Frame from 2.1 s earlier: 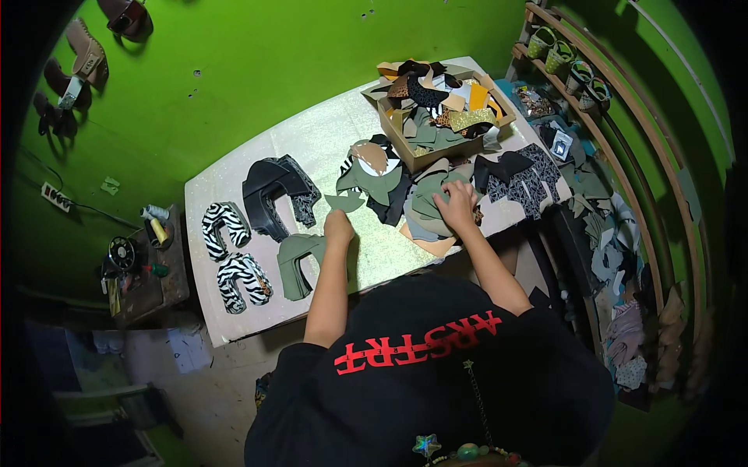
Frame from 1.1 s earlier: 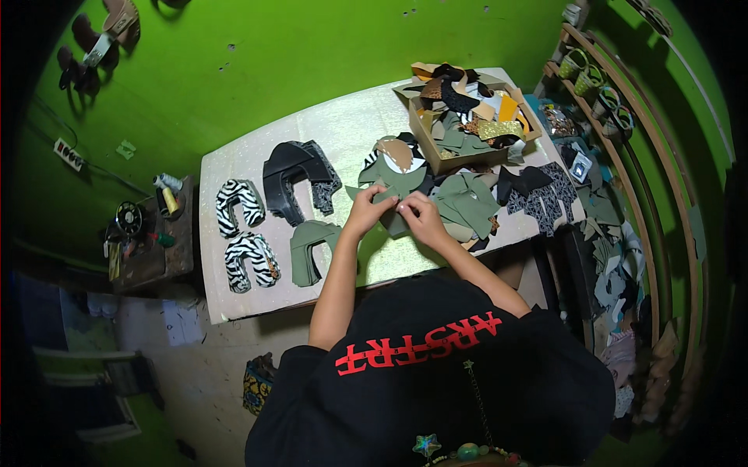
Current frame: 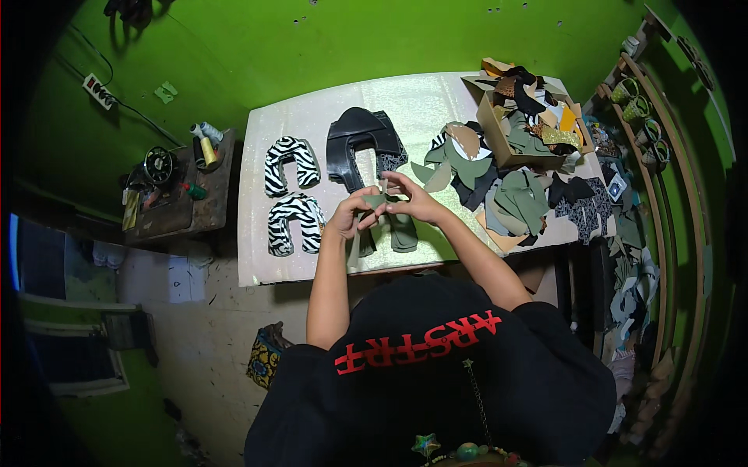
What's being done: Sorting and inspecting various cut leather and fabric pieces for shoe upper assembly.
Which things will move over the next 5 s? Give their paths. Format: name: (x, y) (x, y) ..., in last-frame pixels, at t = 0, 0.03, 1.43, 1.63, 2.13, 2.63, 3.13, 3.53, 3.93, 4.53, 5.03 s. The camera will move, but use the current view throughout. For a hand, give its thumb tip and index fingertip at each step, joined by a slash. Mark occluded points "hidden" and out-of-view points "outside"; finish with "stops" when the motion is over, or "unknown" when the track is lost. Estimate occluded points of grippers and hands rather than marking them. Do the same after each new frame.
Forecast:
olive green half-moon toe piece: (439, 177) (439, 177) (439, 177) (439, 177) (439, 172) (424, 168) (377, 198) (371, 199) (371, 200) (372, 199) (381, 198)
left hand: (367, 204)/(374, 203) (364, 204)/(370, 203) (356, 216)/(347, 203) (355, 217)/(343, 206) (362, 204)/(351, 193) (361, 189)/(356, 187) (370, 201)/(373, 199) (359, 210)/(357, 209) (360, 213)/(354, 212) (359, 212)/(350, 206) (389, 193)/(389, 189)
right hand: (389, 206)/(386, 178) (388, 205)/(386, 175) (404, 216)/(400, 201) (418, 202)/(418, 188) (433, 186)/(429, 183) (420, 178)/(422, 173) (378, 207)/(380, 194) (385, 207)/(391, 198) (388, 206)/(394, 200) (388, 202)/(404, 198) (447, 196)/(449, 196)

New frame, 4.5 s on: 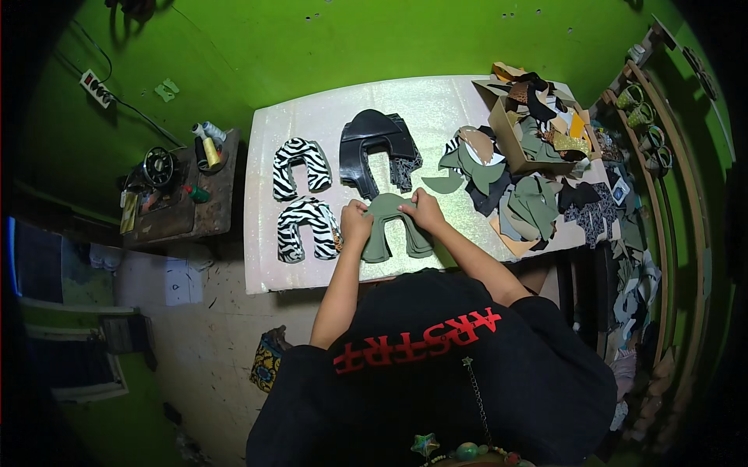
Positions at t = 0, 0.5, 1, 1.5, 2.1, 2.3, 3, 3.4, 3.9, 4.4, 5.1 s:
olive green half-moon toe piece: (443, 184) (443, 184) (443, 184) (443, 184) (443, 184) (443, 184) (443, 184) (443, 184) (443, 184) (438, 185) (409, 197)
olive green U-shaped upper piece: hidden (532, 196) (532, 195) (528, 194) (525, 190) (504, 182) (404, 199) (394, 208) (391, 209) (400, 214) (400, 214)
left hand: (372, 217)/(363, 211) (404, 199)/(403, 194) (479, 206)/(481, 205) (510, 207)/(509, 197) (516, 194)/(514, 188) (489, 188)/(497, 183) (387, 202)/(389, 199) (373, 222)/(369, 220) (370, 225)/(361, 224) (389, 214)/(385, 213) (411, 212)/(398, 189)
right hand: (402, 208)/(418, 203) (461, 201)/(463, 202) (536, 201)/(543, 199) (528, 195)/(528, 196) (533, 184)/(530, 185) (511, 178)/(505, 177) (419, 204)/(418, 204) (415, 213)/(421, 216) (421, 211)/(426, 208) (438, 192)/(436, 181) (418, 198)/(417, 192)

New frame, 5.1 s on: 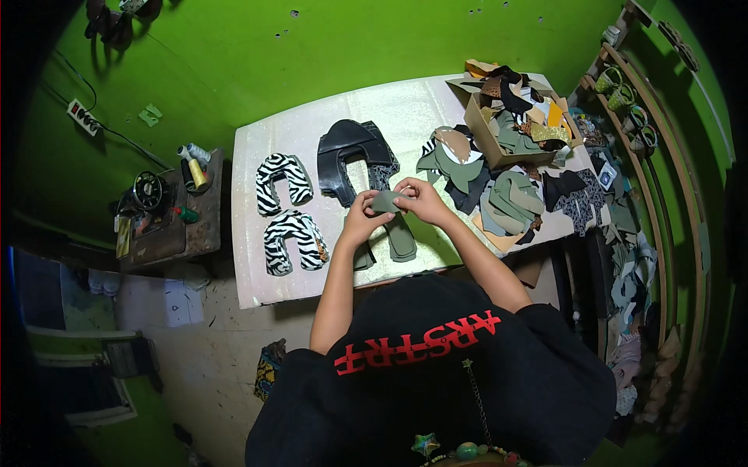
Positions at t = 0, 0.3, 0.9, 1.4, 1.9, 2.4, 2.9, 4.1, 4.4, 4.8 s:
olive green half-moon toe piece: (386, 202) (375, 209) (368, 213) (375, 208) (370, 211) stops
white U-shaped upper piece: hidden hidden hidden hidden hidden hidden (544, 184) (478, 172) (430, 190) (423, 199)
white half-moon toe piece: (458, 155) (458, 155) (458, 155) (458, 155) (458, 155) (458, 155) (458, 155) (458, 155) (448, 152) (445, 146)
left hand: (391, 217)/(377, 195) (367, 218)/(364, 211) (356, 224)/(350, 223) (371, 210)/(368, 206) (472, 203)/(470, 199) (510, 211)/(512, 196) (511, 220)/(514, 204) (466, 181)/(465, 186) (424, 187)/(428, 189) (416, 194)/(420, 194)
right hand: (396, 202)/(395, 197) (388, 208)/(390, 203) (383, 216)/(389, 212) (407, 212)/(412, 209) (522, 193)/(525, 189) (537, 192)/(532, 182) (537, 190)/(538, 186) (486, 168)/(481, 162) (450, 167)/(451, 159) (452, 154)/(452, 151)

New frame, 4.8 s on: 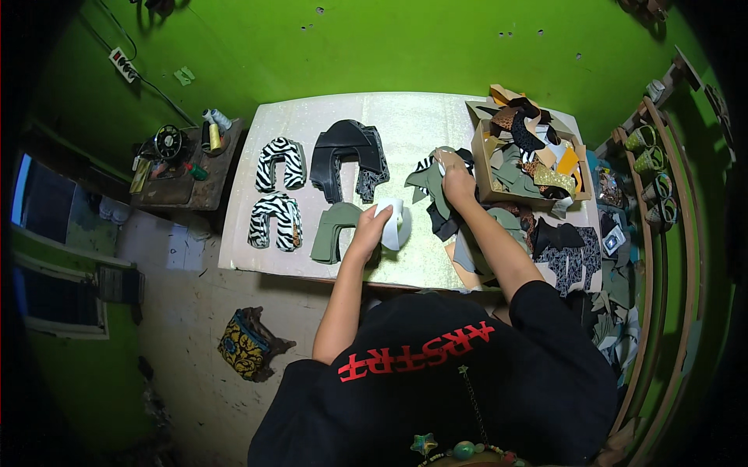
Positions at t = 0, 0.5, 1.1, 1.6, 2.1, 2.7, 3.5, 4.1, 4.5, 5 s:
white U-shaped upper piece: (390, 214) (402, 209) (323, 201) (276, 210) (280, 210) (271, 212) stops
white half-moon toe piece: (442, 167) (453, 184) (356, 204) hidden hidden (276, 217) (273, 203) (274, 202) (270, 203) (268, 203)
left hand: (390, 208)/(396, 209) (393, 205)/(401, 206) (299, 197)/(315, 193) (260, 219)/(266, 220) (270, 221)/(267, 220) (279, 227)/(278, 209) (266, 207)/(269, 205) (269, 208)/(266, 207) (265, 210)/(261, 207) (276, 224)/(282, 214)
right hand: (449, 176)/(451, 174) (465, 172)/(457, 171) (356, 194)/(345, 200) (294, 212)/(302, 216) (297, 214)/(306, 212) (295, 206)/(295, 197) (286, 208)/(291, 204) (294, 206)/(291, 198) (290, 211)/(290, 207) (287, 224)/(286, 215)

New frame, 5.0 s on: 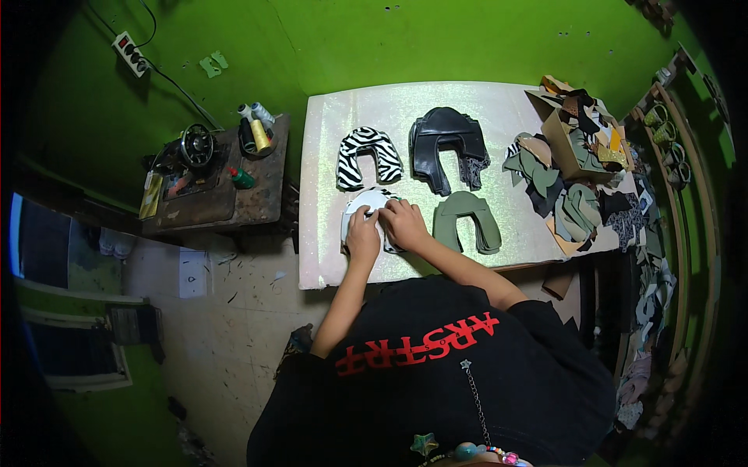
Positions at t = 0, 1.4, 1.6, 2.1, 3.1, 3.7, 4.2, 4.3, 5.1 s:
olive green U-shaped upper piece: (580, 204) (587, 200) (591, 201) (590, 204) (473, 206) (476, 205) (480, 205) stops
left hand: (371, 225)/(377, 212) (537, 208)/(538, 199) (542, 208)/(543, 200) (553, 214)/(549, 206) (432, 228)/(427, 224) (434, 228)/(424, 213) (449, 226)/(447, 214) (452, 226)/(450, 212) (461, 214)/(454, 205)
right hand: (388, 223)/(385, 213) (567, 213)/(581, 202) (575, 208)/(581, 204) (560, 202)/(559, 198) (479, 212)/(481, 207) (483, 213)/(486, 212) (482, 213)/(484, 211) (483, 213)/(485, 210) (528, 188)/(540, 176)

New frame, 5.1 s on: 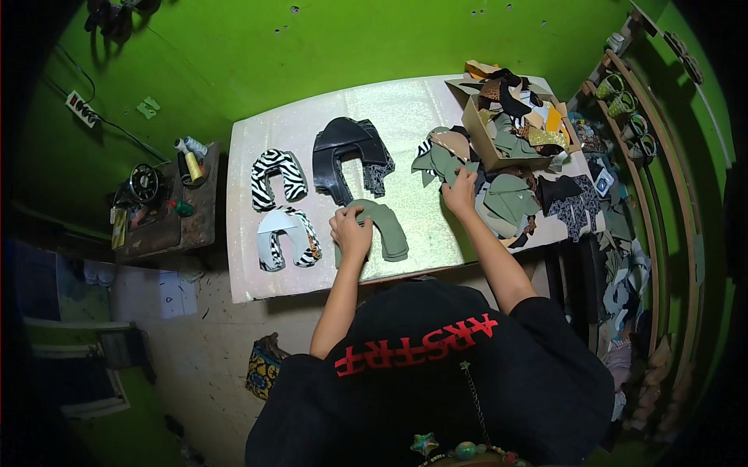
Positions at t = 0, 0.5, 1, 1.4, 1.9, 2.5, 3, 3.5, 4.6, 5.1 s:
olive green half-moon toe piece: (456, 170) (457, 171) (457, 171) (415, 196) (370, 224) (360, 215) (361, 211) stops
left hand: (367, 222)/(360, 213) (394, 210)/(393, 203) (382, 213)/(382, 207) (384, 215)/(386, 209) (365, 229)/(363, 216) (348, 221)/(342, 219) (344, 221)/(341, 216) (351, 224)/(352, 219) (453, 229)/(456, 220) (467, 212)/(468, 198)
right hand: (447, 185)/(460, 171) (455, 182)/(455, 181) (452, 186)/(458, 178) (406, 204)/(410, 203) (378, 223)/(375, 211) (376, 214)/(382, 215) (378, 217)/(385, 217) (378, 216)/(389, 217) (501, 215)/(505, 209) (496, 215)/(508, 201)

